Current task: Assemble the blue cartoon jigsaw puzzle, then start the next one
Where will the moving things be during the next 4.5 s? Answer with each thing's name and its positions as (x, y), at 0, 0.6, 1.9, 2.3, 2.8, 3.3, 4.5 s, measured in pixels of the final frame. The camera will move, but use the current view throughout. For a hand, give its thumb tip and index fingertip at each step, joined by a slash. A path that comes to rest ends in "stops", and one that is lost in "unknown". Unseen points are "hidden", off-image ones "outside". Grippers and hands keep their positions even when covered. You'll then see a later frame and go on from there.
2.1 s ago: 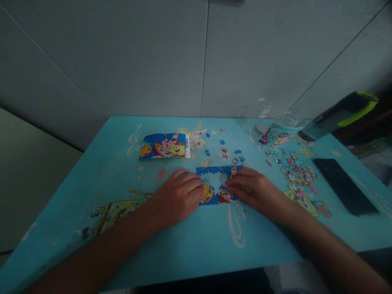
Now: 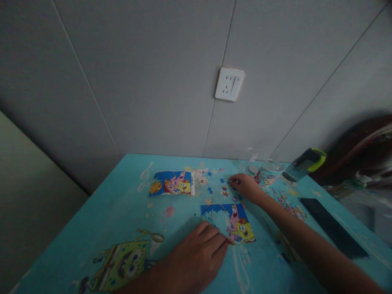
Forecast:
multicolored puzzle piece: (224, 189) (225, 187) (223, 235) (223, 236) (221, 234) (222, 232) (232, 233)
left hand: (224, 253)/(231, 246) (223, 258)/(229, 248) (216, 250)/(223, 245) (216, 247)/(220, 243) (217, 248)/(219, 242) (222, 261)/(223, 244) (223, 259)/(227, 243)
right hand: (232, 183)/(229, 182) (226, 191)/(225, 188) (229, 255)/(224, 241) (227, 249)/(224, 238) (224, 247)/(222, 240) (228, 247)/(223, 232) (241, 245)/(232, 235)

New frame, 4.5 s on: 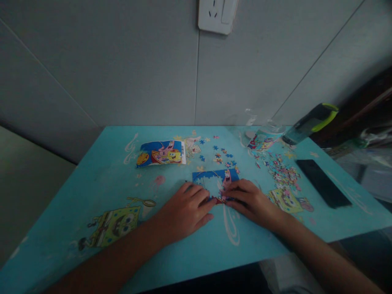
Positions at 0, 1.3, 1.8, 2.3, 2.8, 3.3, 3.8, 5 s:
blue puzzle piece: hidden hidden hidden hidden hidden (228, 155) (227, 158) (223, 180)
right hand: (230, 205)/(222, 197) (229, 205)/(223, 201) (230, 208)/(223, 204) (229, 205)/(220, 197) (229, 205)/(220, 197) (225, 180)/(218, 177) (231, 159)/(228, 158) (225, 184)/(224, 186)

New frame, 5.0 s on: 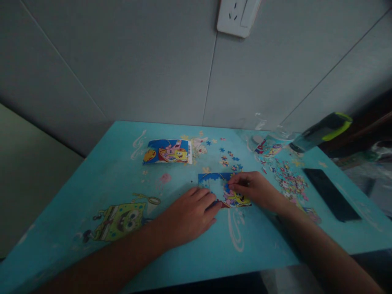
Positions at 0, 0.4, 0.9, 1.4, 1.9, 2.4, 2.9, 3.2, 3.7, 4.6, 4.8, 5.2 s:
blue puzzle piece: (230, 183) (227, 182) (231, 175) (230, 175) (235, 170) (233, 171) (232, 172) (231, 174) (229, 176) (231, 177) (231, 178) (229, 183)
left hand: (216, 219)/(222, 206) (216, 219)/(223, 206) (216, 219)/(223, 206) (215, 218)/(222, 206) (216, 218)/(222, 206) (215, 217)/(221, 206) (216, 217)/(223, 205) (216, 214)/(223, 205) (214, 212)/(221, 206) (207, 202)/(207, 195) stops
right hand: (231, 187)/(230, 189) (229, 188)/(226, 188) (233, 179)/(229, 177) (232, 179)/(227, 177) (236, 175)/(236, 175) (234, 176)/(233, 174) (234, 176)/(231, 176) (233, 178)/(230, 178) (231, 180)/(227, 179) (235, 179)/(231, 176) (235, 181)/(230, 178) (235, 184)/(229, 181)

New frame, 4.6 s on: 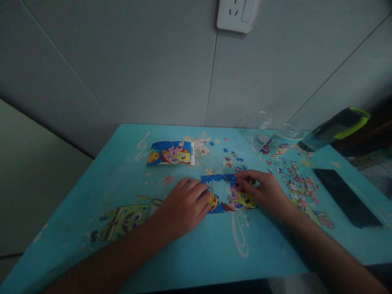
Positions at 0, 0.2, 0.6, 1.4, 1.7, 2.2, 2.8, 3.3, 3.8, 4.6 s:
blue puzzle piece: (235, 179) (235, 179) (233, 184) (258, 164) (250, 164) stops
blue puzzle piece: (244, 167) (244, 167) (244, 167) (244, 167) (244, 167) (244, 167) (247, 172) (234, 189) (236, 183) (238, 172)
right hand: (239, 180)/(234, 178) (239, 183)/(234, 180) (239, 186)/(232, 183) (265, 164)/(261, 161) (260, 165)/(257, 157) (249, 169)/(244, 165) (250, 170)/(245, 161) (239, 190)/(233, 190) (241, 184)/(233, 177) (243, 175)/(239, 176)

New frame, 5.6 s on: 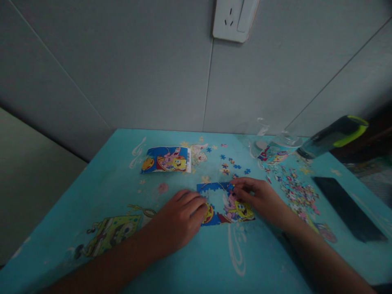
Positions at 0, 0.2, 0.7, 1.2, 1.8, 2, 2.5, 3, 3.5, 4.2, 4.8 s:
blue puzzle piece: (247, 171) (247, 171) (247, 171) (247, 171) (247, 171) (247, 171) (247, 171) (247, 171) (246, 174) (228, 198) (227, 195)
blue puzzle piece: (232, 188) (232, 188) (235, 181) (235, 181) (270, 162) (259, 166) (241, 173) stops
right hand: (234, 191)/(230, 188) (235, 190)/(229, 188) (239, 184)/(234, 177) (238, 185)/(233, 179) (272, 164)/(271, 159) (262, 169)/(261, 164) (245, 176)/(241, 171) (256, 172)/(254, 168) (250, 175)/(250, 172) (232, 198)/(227, 198) (232, 195)/(228, 195)

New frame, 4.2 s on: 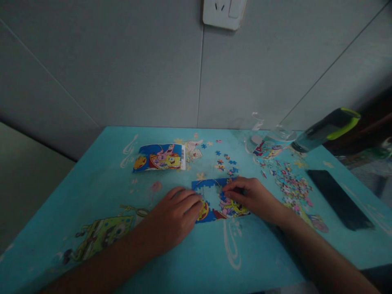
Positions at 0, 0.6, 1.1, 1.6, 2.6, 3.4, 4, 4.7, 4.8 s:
blue puzzle piece: (223, 194) (222, 191) (221, 194) (224, 191) (222, 196) (245, 168) hidden hidden hidden
right hand: (227, 194)/(223, 194) (228, 191)/(223, 191) (223, 201)/(220, 193) (228, 194)/(226, 193) (227, 197)/(222, 197) (249, 168)/(245, 164) (228, 158)/(226, 154) stops

